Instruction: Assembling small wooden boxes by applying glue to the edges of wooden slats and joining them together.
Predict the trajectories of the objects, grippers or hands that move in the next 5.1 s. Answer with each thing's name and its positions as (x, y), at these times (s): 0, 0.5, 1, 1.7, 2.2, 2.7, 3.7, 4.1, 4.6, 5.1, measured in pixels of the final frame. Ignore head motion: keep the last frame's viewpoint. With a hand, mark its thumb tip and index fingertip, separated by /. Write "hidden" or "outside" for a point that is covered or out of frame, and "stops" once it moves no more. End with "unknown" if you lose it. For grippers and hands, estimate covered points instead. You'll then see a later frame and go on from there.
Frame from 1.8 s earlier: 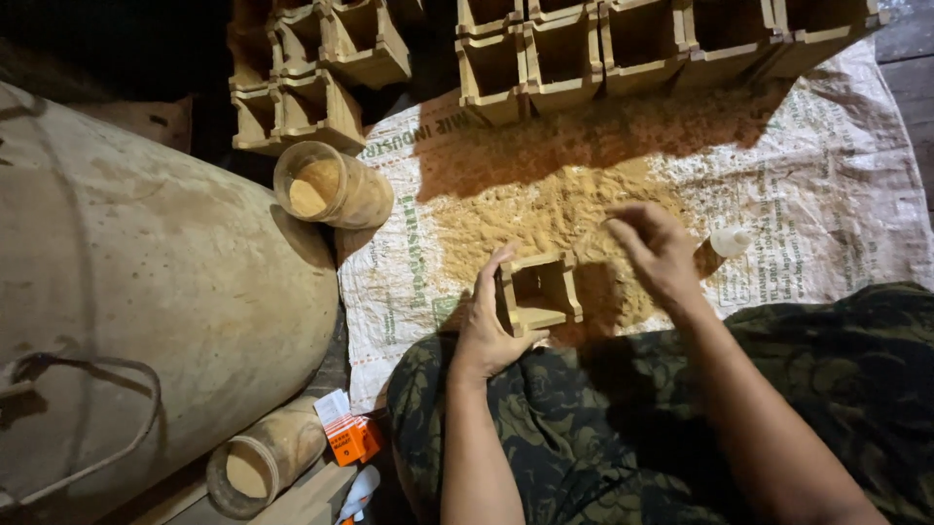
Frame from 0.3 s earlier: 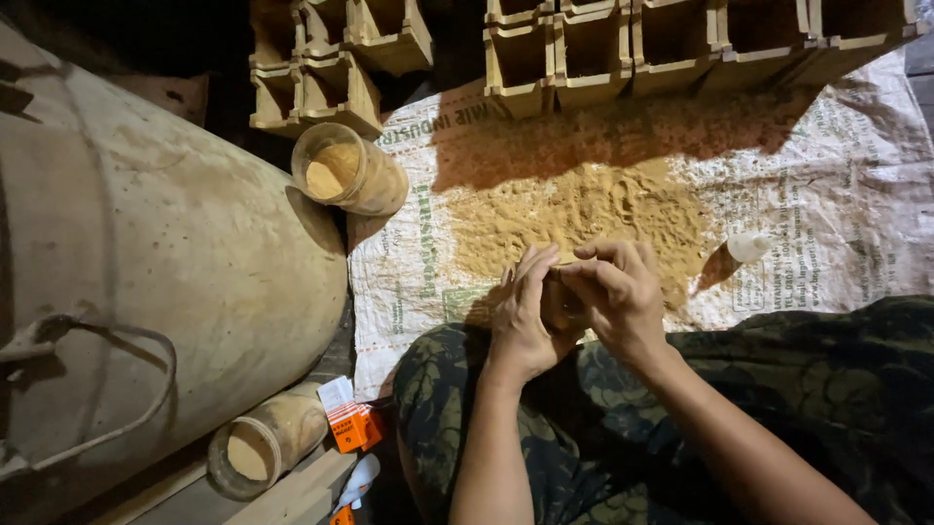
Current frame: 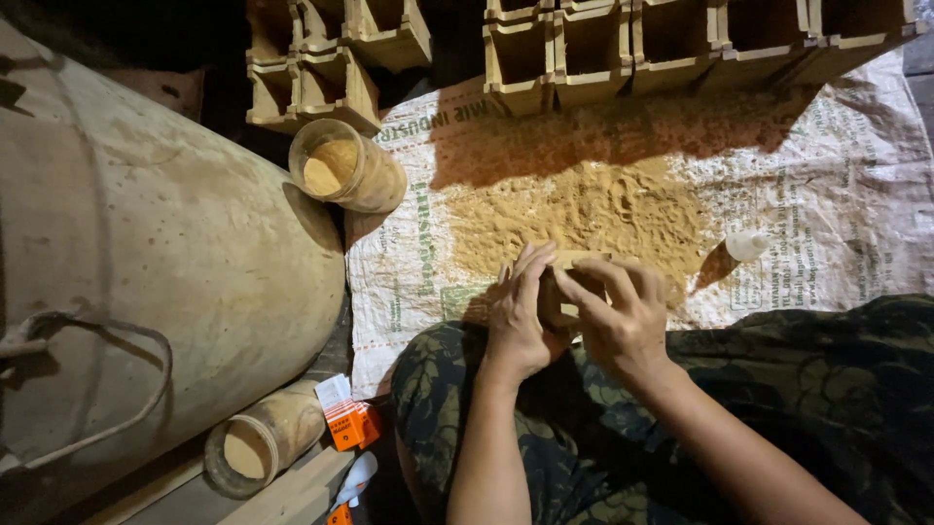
small open wooden box: (563, 295) (566, 291) (563, 291) (552, 275) (551, 276) (551, 274) (549, 273) (554, 271) stops
left hand: (575, 328)/(559, 259) (581, 326)/(555, 254) (566, 323)/(537, 252) (566, 317)/(520, 234) (568, 317)/(520, 235) (567, 313)/(519, 229) (564, 315)/(516, 229) (569, 312)/(521, 231) (573, 296)/(526, 234) (556, 305)/(524, 235)
right hand: (584, 296)/(558, 282) (590, 293)/(562, 268) (626, 258)/(601, 246) (634, 234)/(641, 235) (598, 297)/(600, 292) (602, 280)/(599, 266) (621, 272)/(621, 260) (623, 263)/(627, 265) (559, 298)/(557, 302) (572, 317)/(551, 308)

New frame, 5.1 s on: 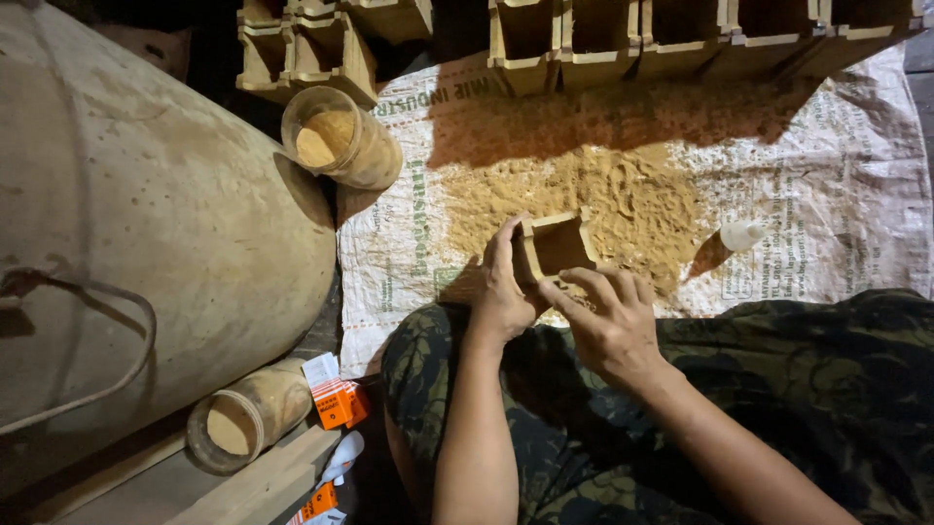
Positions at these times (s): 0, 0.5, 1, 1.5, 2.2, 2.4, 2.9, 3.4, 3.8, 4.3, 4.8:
left hand: (552, 288)/(523, 217) (561, 297)/(515, 217) (567, 297)/(520, 219) (573, 293)/(520, 216) (550, 288)/(520, 216) (555, 296)/(522, 217) (555, 287)/(522, 216) (561, 293)/(516, 211) (564, 290)/(517, 209) (564, 296)/(526, 218) (560, 301)/(530, 220)
right hand: (569, 300)/(549, 290) (657, 246)/(662, 236) (608, 273)/(616, 263) (569, 284)/(573, 280) (562, 300)/(554, 307) (565, 299)/(560, 305) (566, 292)/(544, 283) (621, 283)/(623, 263) (622, 280)/(625, 276) (559, 299)/(545, 297) (569, 303)/(554, 309)

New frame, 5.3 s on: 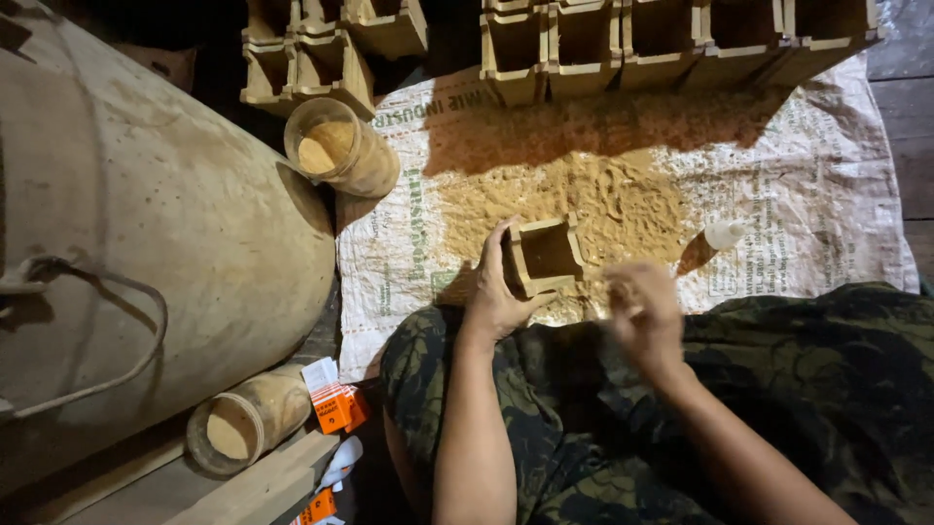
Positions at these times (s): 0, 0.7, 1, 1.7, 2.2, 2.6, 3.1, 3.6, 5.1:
small open wooden box: (543, 257) (539, 256) (538, 252) (542, 248) (544, 248) (546, 249) (545, 249) (546, 249) (566, 275)
small white glue bottle: (722, 233) (706, 240) (637, 285) (627, 289) (630, 289) (626, 291) (623, 292) (627, 291) (634, 276)
left hand: (557, 295)/(517, 214) (556, 293)/(508, 215) (557, 290)/(506, 215) (564, 288)/(507, 219) (572, 291)/(512, 226) (565, 291)/(508, 224) (567, 290)/(510, 224) (567, 289)/(510, 224) (573, 309)/(544, 228)
right hand: (613, 284)/(603, 277) (702, 236)/(689, 243) (619, 292)/(640, 277) (627, 290)/(633, 281) (635, 288)/(639, 282) (627, 287)/(631, 280) (623, 294)/(626, 283) (625, 293)/(632, 284) (638, 273)/(639, 271)

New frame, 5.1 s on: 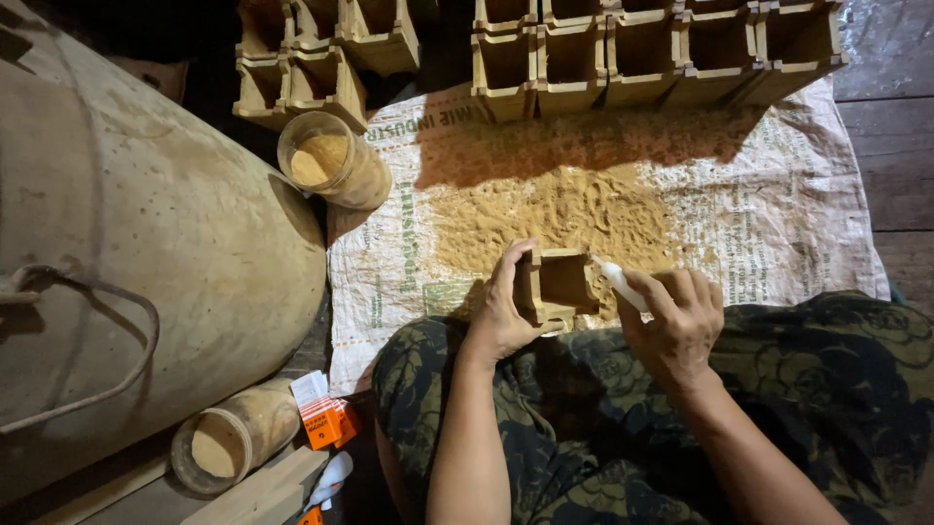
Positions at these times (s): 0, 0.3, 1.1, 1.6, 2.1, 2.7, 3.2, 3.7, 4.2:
small white glue bottle: (625, 286) (626, 285) (592, 293) (595, 294) (598, 320) (585, 329) (590, 328) (585, 321) (599, 316)
left hand: (565, 319)/(535, 239) (570, 321)/(538, 243) (560, 315)/(550, 258) (550, 314)/(548, 255) (552, 312)/(535, 242) stops
right hand: (627, 283)/(629, 281) (625, 283)/(632, 281) (595, 285)/(594, 280) (601, 287)/(592, 285) (600, 314)/(599, 306) (588, 326)/(584, 315) (604, 331)/(591, 320) (601, 326)/(589, 313) (610, 315)/(604, 308)

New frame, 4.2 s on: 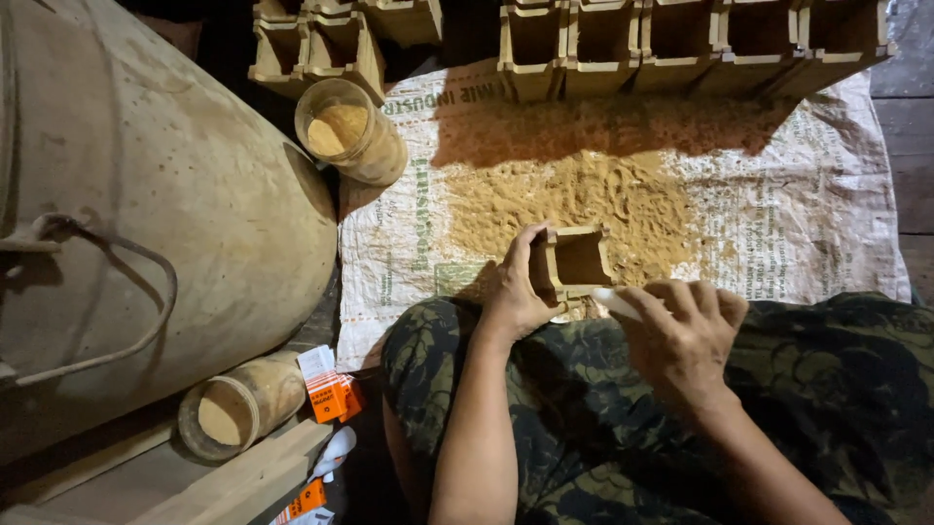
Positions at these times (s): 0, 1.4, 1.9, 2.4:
small open wooden box: (572, 267) (505, 247) (516, 233) (458, 152)
small white glue bottle: (616, 303) (699, 252) (695, 244) (680, 242)
left hand: (567, 299)/(549, 222) (492, 247)/(488, 242) (547, 247)/(463, 201) (491, 164)/(408, 174)
right hand: (627, 303)/(622, 296) (690, 255)/(706, 247) (686, 248)/(702, 241) (674, 247)/(683, 240)

